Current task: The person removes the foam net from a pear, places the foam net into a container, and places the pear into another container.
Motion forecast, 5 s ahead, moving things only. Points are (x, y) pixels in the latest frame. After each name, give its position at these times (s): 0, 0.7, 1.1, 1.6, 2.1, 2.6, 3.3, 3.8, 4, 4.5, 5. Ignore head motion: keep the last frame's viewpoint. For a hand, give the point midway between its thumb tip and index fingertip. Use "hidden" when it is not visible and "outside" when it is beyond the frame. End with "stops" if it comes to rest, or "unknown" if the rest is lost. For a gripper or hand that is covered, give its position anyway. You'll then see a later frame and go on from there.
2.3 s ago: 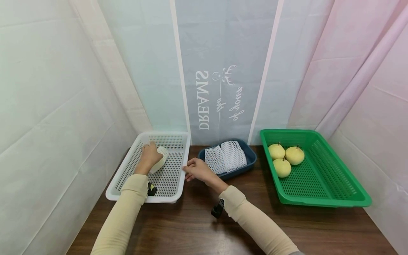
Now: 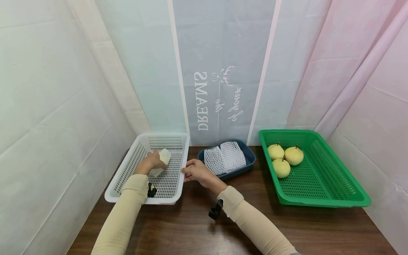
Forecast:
yellow pear: (159, 161) (161, 159) (163, 155) (165, 153) (166, 151) (170, 149) (175, 147) (180, 146) (182, 146) (185, 146) (190, 146)
white foam net: (161, 160) (163, 158) (164, 155) (166, 153) (168, 150) (171, 148) (176, 145) (182, 144) (183, 144) (187, 144) (191, 145)
left hand: (161, 160) (164, 158) (165, 155) (167, 153) (169, 151) (172, 150) (178, 148) (184, 147) (187, 146) (192, 146) (196, 145)
right hand: (184, 169) (184, 169) (184, 169) (184, 169) (184, 169) (185, 168) (190, 159) (191, 154) (191, 152) (195, 150) (199, 149)

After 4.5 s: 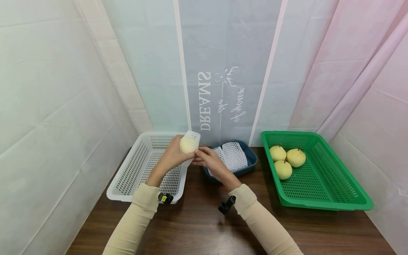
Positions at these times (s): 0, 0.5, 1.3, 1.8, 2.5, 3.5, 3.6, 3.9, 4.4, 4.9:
yellow pear: (187, 145) (192, 145) (200, 147) (204, 150) (208, 155) (215, 164) (215, 165) (216, 167) (217, 172) (219, 177)
white foam net: (189, 144) (193, 145) (201, 145) (205, 148) (210, 152) (216, 163) (216, 164) (217, 166) (218, 170) (219, 176)
left hand: (194, 146) (198, 145) (205, 146) (208, 147) (213, 152) (219, 163) (219, 164) (220, 167) (221, 171) (223, 177)
right hand: (197, 150) (201, 149) (208, 148) (214, 149) (220, 154) (227, 164) (227, 166) (227, 168) (228, 172) (229, 177)

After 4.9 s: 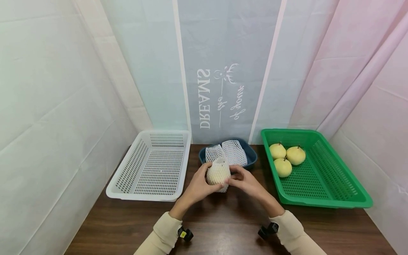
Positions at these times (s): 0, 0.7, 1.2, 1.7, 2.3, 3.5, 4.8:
yellow pear: (218, 175) (219, 183) (221, 188) (221, 191) (222, 194) stops
white foam net: (219, 174) (220, 181) (221, 188) (222, 191) (222, 194) (224, 196) (224, 197)
left hand: (223, 175) (224, 183) (226, 189) (226, 192) (227, 195) stops
right hand: (228, 175) (230, 183) (230, 189) (230, 191) (230, 194) (232, 177) (228, 193)

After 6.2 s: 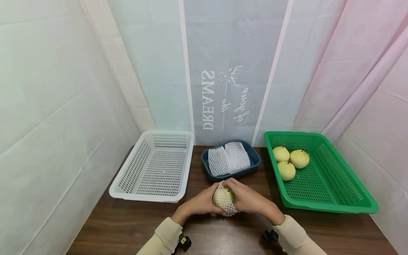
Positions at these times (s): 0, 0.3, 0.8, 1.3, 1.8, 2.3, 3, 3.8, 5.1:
yellow pear: (224, 198) (225, 198) (225, 197) (227, 194) (228, 191) (230, 187) (232, 181) (234, 176) (243, 162)
white foam net: (224, 200) (224, 200) (224, 199) (225, 198) (225, 196) (225, 192) (226, 189) (224, 187) (224, 182)
left hand: (230, 200) (230, 199) (230, 199) (231, 197) (230, 195) (228, 193) (227, 192) (225, 189) (222, 183)
right hand: (231, 198) (230, 197) (230, 197) (231, 195) (230, 193) (233, 188) (234, 183) (235, 178) (245, 162)

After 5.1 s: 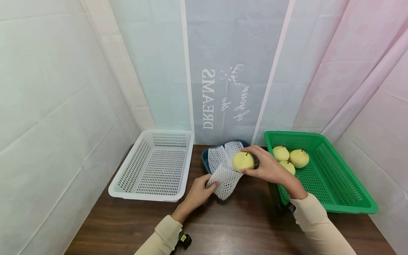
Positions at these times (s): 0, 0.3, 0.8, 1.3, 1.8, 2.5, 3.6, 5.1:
yellow pear: (243, 162) (246, 160) (251, 157) (256, 154) (263, 152) (272, 149) (291, 148) (306, 159)
white foam net: (224, 181) (223, 179) (224, 175) (223, 170) (224, 166) (223, 160) (221, 154) (223, 156)
left hand: (222, 183) (222, 182) (222, 178) (222, 174) (223, 170) (223, 164) (220, 157) (219, 156)
right hand: (245, 162) (248, 160) (252, 157) (257, 153) (264, 150) (274, 147) (294, 145) (311, 156)

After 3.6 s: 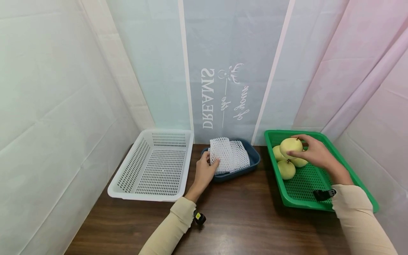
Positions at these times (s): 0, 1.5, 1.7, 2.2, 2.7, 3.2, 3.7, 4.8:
yellow pear: (291, 148) (306, 159) (305, 159) (305, 165) (305, 170) stops
left hand: (220, 157) (219, 155) (219, 155) (222, 159) (229, 162) stops
right hand: (294, 145) (311, 155) (310, 156) (310, 161) (310, 168) (310, 170) (311, 170) (307, 160)

